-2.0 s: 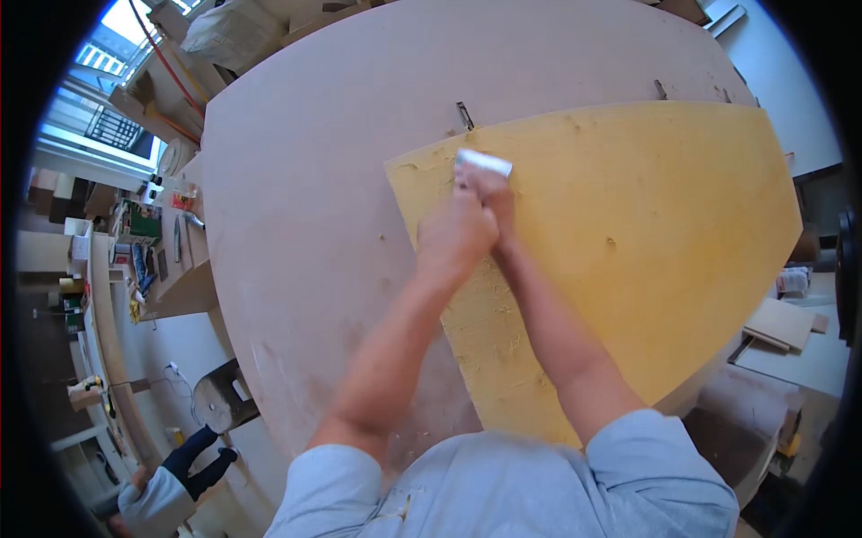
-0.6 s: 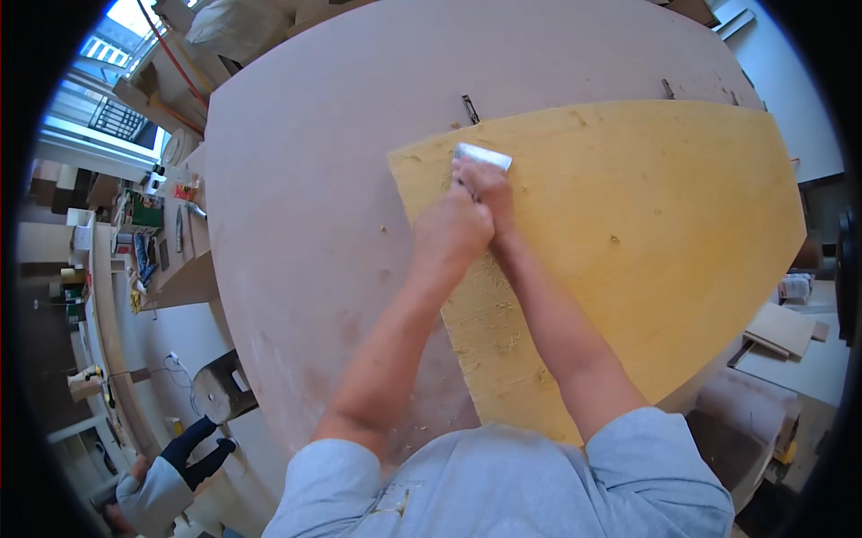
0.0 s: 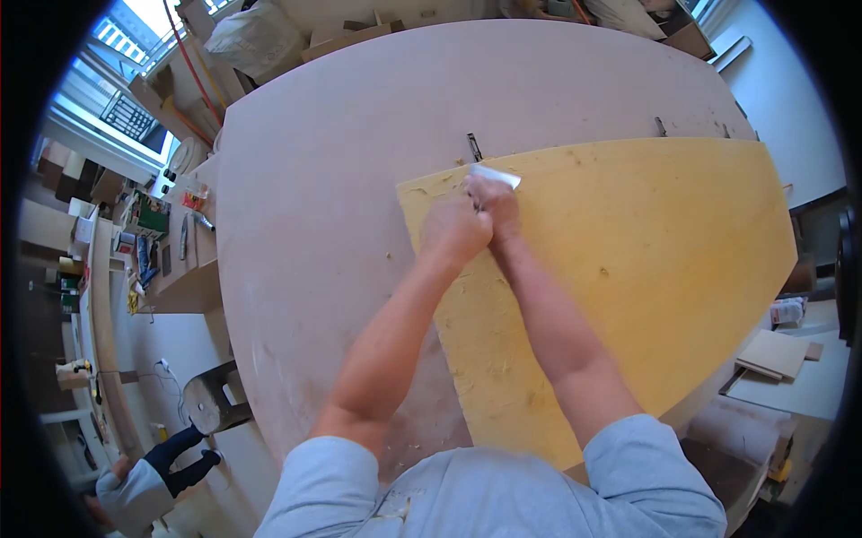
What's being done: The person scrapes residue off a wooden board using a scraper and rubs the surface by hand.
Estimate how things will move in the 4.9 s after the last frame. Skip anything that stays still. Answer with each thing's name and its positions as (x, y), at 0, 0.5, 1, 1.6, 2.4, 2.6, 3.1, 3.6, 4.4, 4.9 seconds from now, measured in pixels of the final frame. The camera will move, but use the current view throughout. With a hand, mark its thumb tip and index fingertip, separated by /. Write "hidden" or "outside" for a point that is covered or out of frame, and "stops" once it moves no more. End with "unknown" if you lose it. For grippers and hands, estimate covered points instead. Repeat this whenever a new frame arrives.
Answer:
metal scraper with dark handle: (489, 187) (474, 204) (465, 220) (465, 203) (491, 190) (498, 201) (490, 211) (495, 218) (520, 211) (523, 227)
left hand: (483, 213)/(470, 207) (467, 239)/(456, 232) (460, 250)/(448, 245) (459, 238)/(447, 235) (471, 218)/(463, 220) (488, 226)/(479, 230) (486, 239)/(469, 237) (492, 259)/(475, 249) (517, 238)/(504, 237) (518, 261)/(505, 254)
right hand: (467, 194)/(470, 189) (452, 221)/(452, 207) (444, 230)/(446, 219) (438, 215)/(443, 206) (462, 197)/(467, 192) (470, 207)/(477, 203) (469, 215)/(475, 216) (475, 224)/(479, 219) (499, 209)/(505, 208) (503, 225)/(507, 226)

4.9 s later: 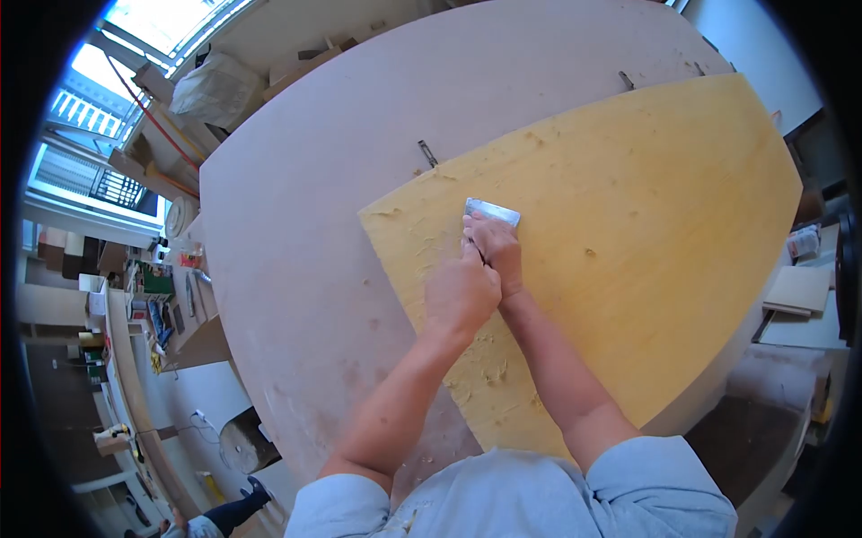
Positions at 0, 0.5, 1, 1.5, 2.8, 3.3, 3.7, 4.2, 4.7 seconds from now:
metal scraper with dark handle: (486, 226) (488, 228) (509, 236) (493, 236) (469, 216) (303, 237) (273, 278) stops
left hand: (485, 263)/(473, 258) (488, 264)/(476, 260) (510, 270)/(492, 258) (494, 281)/(479, 273) (478, 254)/(462, 256) (316, 271)/(299, 264) (288, 304)/(269, 299) stops
right hand: (466, 228)/(471, 228) (470, 233)/(474, 232) (491, 240)/(495, 235) (473, 245)/(473, 237) (451, 223)/(455, 221) (484, 178)/(506, 140) (368, 262)/(379, 208) (389, 211)/(420, 163) (370, 248)/(374, 197)

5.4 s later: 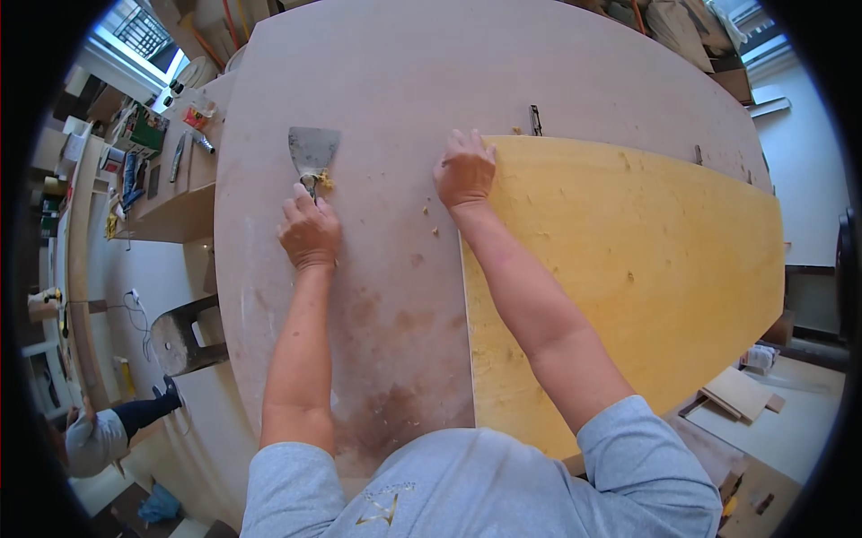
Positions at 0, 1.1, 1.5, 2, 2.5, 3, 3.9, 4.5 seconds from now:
metal scraper with dark handle: (311, 161) (312, 163) (311, 163) (311, 163) (311, 160) (311, 160) (314, 166) (482, 389)
left hand: (316, 203)/(296, 189) (318, 199)/(295, 185) (319, 200)/(297, 187) (317, 202)/(296, 187) (313, 202)/(293, 186) (314, 199)/(293, 187) (318, 194)/(301, 189) (469, 429)/(462, 408)
right hand: (443, 159)/(448, 148) (388, 270)/(393, 218) (410, 228)/(436, 180) (602, 183)/(629, 173) (566, 178)/(579, 146) (556, 204)/(596, 181) (535, 333)/(569, 298) (550, 368)/(574, 332)

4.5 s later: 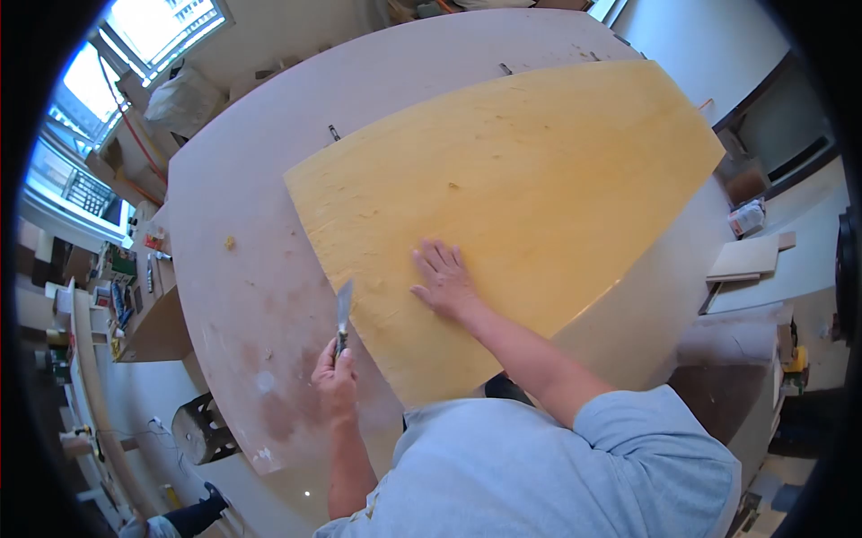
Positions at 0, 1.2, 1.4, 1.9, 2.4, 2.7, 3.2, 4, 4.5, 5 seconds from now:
metal scraper with dark handle: (343, 315) (434, 147) (435, 116) (437, 129) (441, 126) (444, 144) (434, 138) (433, 139) (432, 159) (425, 155)
left hand: (347, 352)/(341, 339) (429, 161)/(425, 161) (432, 132)/(427, 130) (430, 149)/(428, 144) (430, 145)/(428, 143) (433, 157)/(431, 156) (422, 154)/(420, 151) (420, 155)/(419, 153) (419, 180)/(419, 173) (414, 178)/(414, 169)
right hand: (415, 288)/(421, 251) (571, 199)/(586, 179) stops

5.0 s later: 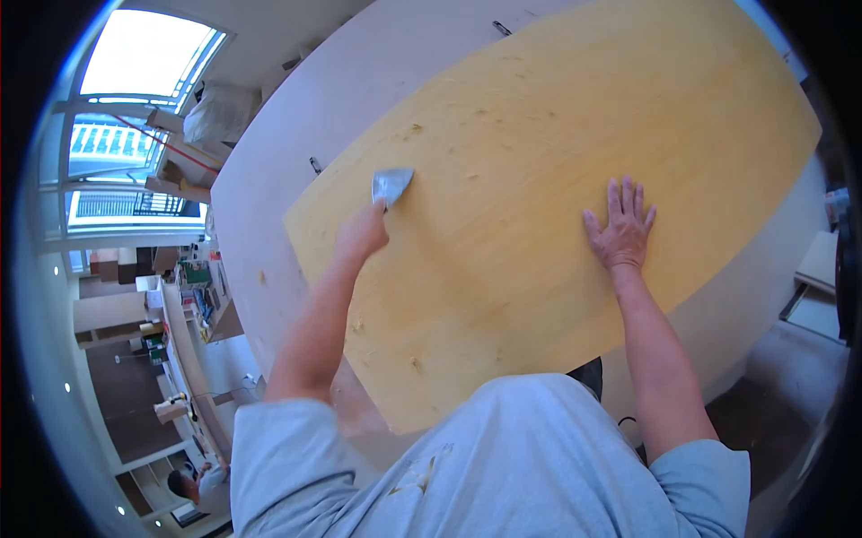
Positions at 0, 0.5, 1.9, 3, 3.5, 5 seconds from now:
metal scraper with dark handle: (389, 192) (376, 172) (403, 118) (420, 156) (450, 134) (501, 163)
left hand: (374, 228)/(380, 211) (369, 202)/(370, 192) (397, 148)/(397, 142) (396, 194)/(407, 176) (430, 165)/(435, 157) (488, 202)/(486, 184)

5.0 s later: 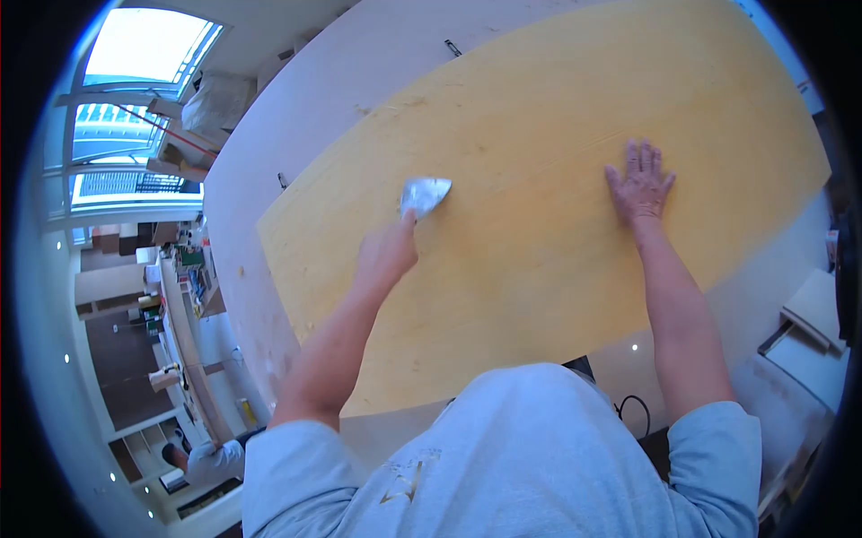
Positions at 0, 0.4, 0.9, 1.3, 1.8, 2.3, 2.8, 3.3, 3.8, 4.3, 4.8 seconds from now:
metal scraper with dark handle: (420, 202) (431, 191) (429, 176) (431, 149) (438, 155) (447, 157) (452, 174) (423, 182) (411, 183) (406, 180) (401, 191)
left hand: (403, 240)/(406, 222) (417, 222)/(420, 203) (416, 213)/(416, 200) (414, 177)/(412, 173) (426, 189)/(424, 183) (433, 191)/(431, 185) (438, 204)/(434, 199) (411, 209)/(410, 197) (396, 211)/(396, 202) (391, 212)/(392, 201) (386, 229)/(390, 217)

